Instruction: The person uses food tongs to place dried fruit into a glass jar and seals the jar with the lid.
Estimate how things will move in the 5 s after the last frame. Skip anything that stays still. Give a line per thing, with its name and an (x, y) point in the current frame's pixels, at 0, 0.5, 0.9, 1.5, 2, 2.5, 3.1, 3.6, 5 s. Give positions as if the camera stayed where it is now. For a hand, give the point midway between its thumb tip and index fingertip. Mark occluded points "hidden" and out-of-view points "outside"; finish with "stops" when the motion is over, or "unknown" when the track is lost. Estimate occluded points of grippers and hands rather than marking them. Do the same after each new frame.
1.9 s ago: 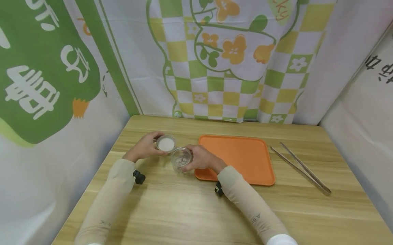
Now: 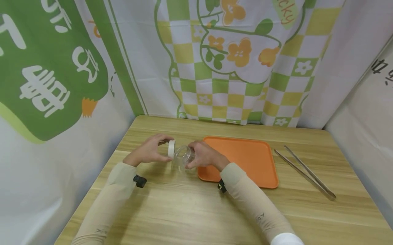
round white jar lid: (171, 149) (177, 151) (179, 152) (180, 153) stops
left hand: (168, 149) (174, 150) (177, 150) stops

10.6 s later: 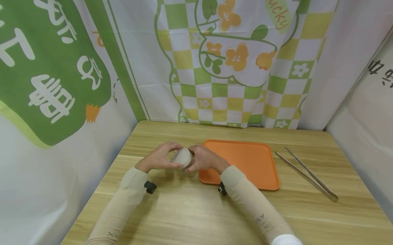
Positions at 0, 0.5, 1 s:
clear glass jar: (190, 162) (188, 166) (186, 169)

